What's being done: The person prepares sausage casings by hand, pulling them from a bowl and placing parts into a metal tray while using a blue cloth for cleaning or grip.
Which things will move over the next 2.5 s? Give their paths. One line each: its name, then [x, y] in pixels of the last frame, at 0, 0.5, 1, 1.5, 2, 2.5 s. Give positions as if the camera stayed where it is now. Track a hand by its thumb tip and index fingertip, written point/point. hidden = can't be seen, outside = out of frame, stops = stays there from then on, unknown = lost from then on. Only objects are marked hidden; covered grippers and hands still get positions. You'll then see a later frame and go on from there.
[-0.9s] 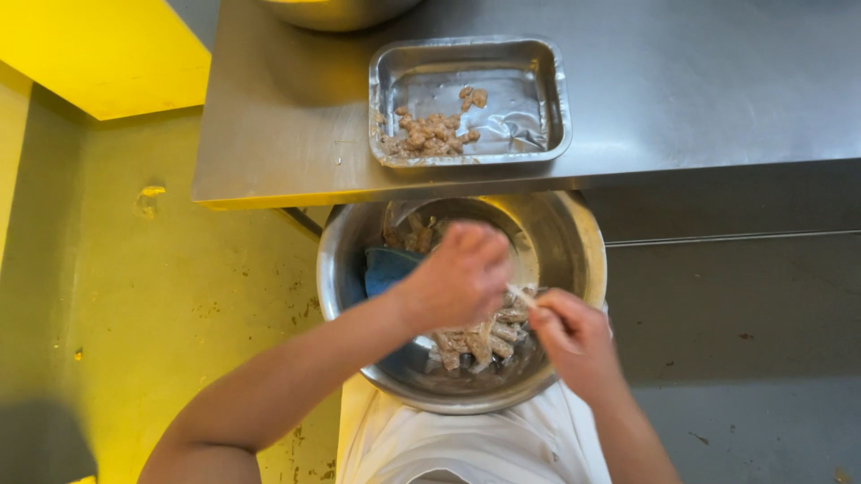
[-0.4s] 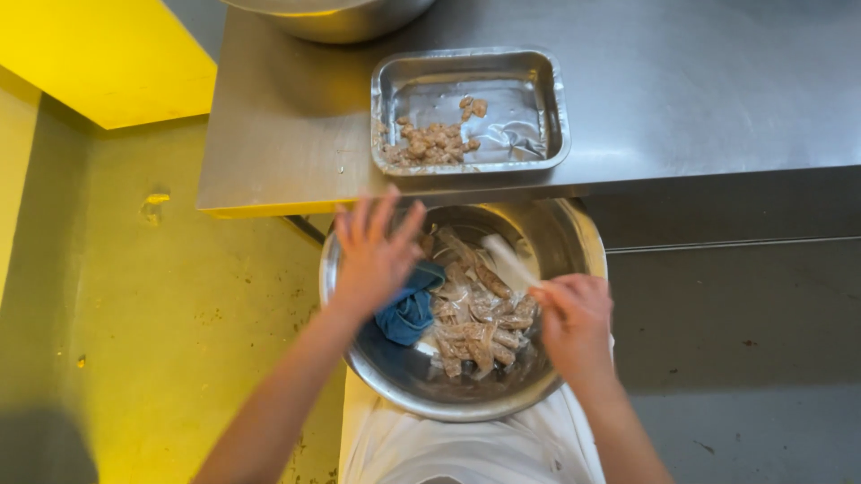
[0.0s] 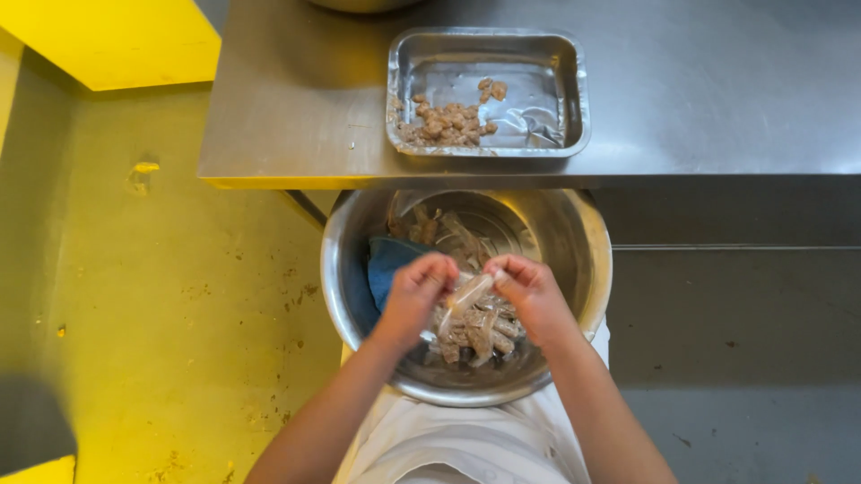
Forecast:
blue cloth: [391, 266] [391, 266] [391, 266] [413, 292] [431, 283] [431, 295]
translucent sausage casing: [467, 292] [466, 316] [463, 330] [490, 289] [450, 301] [415, 336]
left hand: [446, 261]/[457, 278] [461, 319]/[464, 316] [460, 331]/[462, 324] [411, 265]/[410, 256] [412, 289]/[417, 289] [396, 268]/[406, 290]
right hand: [490, 272]/[485, 268] [472, 318]/[469, 316] [463, 334]/[463, 325] [491, 299]/[481, 297] [462, 308]/[450, 319] [431, 334]/[427, 345]

